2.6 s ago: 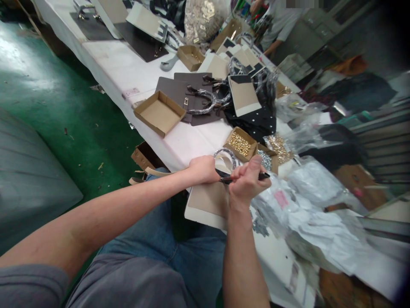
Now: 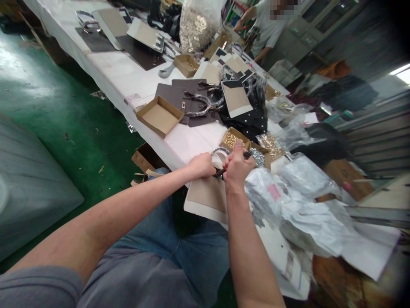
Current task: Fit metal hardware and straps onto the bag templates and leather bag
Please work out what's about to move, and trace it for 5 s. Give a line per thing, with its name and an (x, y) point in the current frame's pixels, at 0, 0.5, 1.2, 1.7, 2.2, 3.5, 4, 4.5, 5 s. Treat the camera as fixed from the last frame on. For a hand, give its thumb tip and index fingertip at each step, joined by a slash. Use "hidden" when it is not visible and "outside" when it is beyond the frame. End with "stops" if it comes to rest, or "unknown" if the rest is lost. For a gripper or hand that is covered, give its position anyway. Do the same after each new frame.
beige bag panel with black strip and wrapped handle: (208, 192) (208, 192) (207, 190) (224, 192) (241, 185) (236, 207) (233, 206) (236, 203) (234, 201)
slim dark metal hand tool: (233, 164) (236, 168) (234, 170) (262, 176) hidden (274, 191) (267, 188) (272, 191) (260, 197)
left hand: (217, 172)/(211, 165) (220, 171)/(211, 164) (217, 171)/(210, 162) (220, 171)/(213, 163) (234, 185)/(228, 177) (235, 193)/(232, 192) (233, 190)/(231, 189) stops

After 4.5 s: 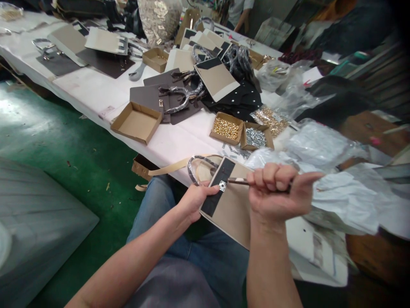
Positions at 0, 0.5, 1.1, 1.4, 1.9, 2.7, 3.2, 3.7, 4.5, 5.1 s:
beige bag panel with black strip and wrapped handle: (231, 201) (228, 200) (224, 200) (221, 199) (222, 200) (219, 198) (218, 201) (225, 197) (221, 199) (222, 200)
slim dark metal hand tool: (261, 183) (255, 189) (248, 188) (240, 182) (247, 181) (236, 180) (228, 176) (248, 175) (239, 180) (240, 190)
left hand: (223, 189)/(223, 187) (222, 189)/(222, 188) (222, 188)/(220, 188) (220, 188)/(217, 188) (216, 187)/(216, 190) (216, 185)/(212, 186) (216, 186)/(214, 186) (219, 183)/(218, 189) (220, 184)/(215, 191) (223, 183)/(219, 187)
right hand: (316, 167)/(279, 190) (315, 183)/(278, 199) (293, 174)/(266, 196) (255, 155)/(250, 182) (268, 157)/(265, 179) (251, 152)/(250, 176) (230, 148)/(234, 172) (263, 150)/(262, 177) (243, 153)/(245, 177) (251, 163)/(248, 192)

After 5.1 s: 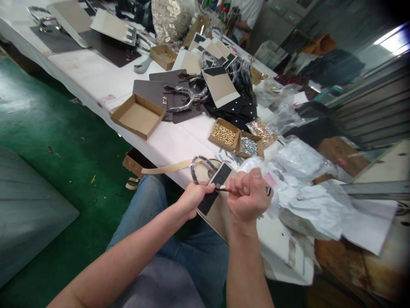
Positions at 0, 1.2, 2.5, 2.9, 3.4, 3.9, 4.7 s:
beige bag panel with black strip and wrapped handle: (218, 200) (218, 200) (217, 202) (215, 202) (222, 201) (221, 201) (236, 207)
slim dark metal hand tool: (242, 191) (240, 190) (238, 191) (236, 193) (248, 187) (244, 183) (323, 228)
left hand: (221, 184)/(217, 188) (220, 185)/(216, 189) (219, 186)/(214, 189) (219, 186)/(214, 189) (221, 187)/(219, 191) (224, 186)/(219, 190) (226, 191)/(228, 193)
right hand: (256, 167)/(248, 193) (250, 168)/(245, 192) (249, 166)/(246, 190) (247, 170)/(243, 193) (265, 164)/(258, 188) (252, 160)/(247, 181) (331, 195)/(322, 219)

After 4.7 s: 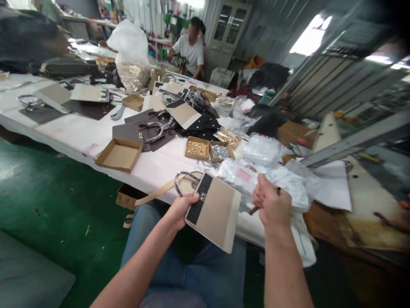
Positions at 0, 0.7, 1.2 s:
beige bag panel with black strip and wrapped handle: (211, 208) (219, 216) (229, 227)
left hand: (200, 196)/(204, 198) (211, 203)/(208, 206) (226, 247)/(232, 215)
right hand: (258, 175)/(264, 195) (259, 203)/(261, 201) (238, 232)/(235, 216)

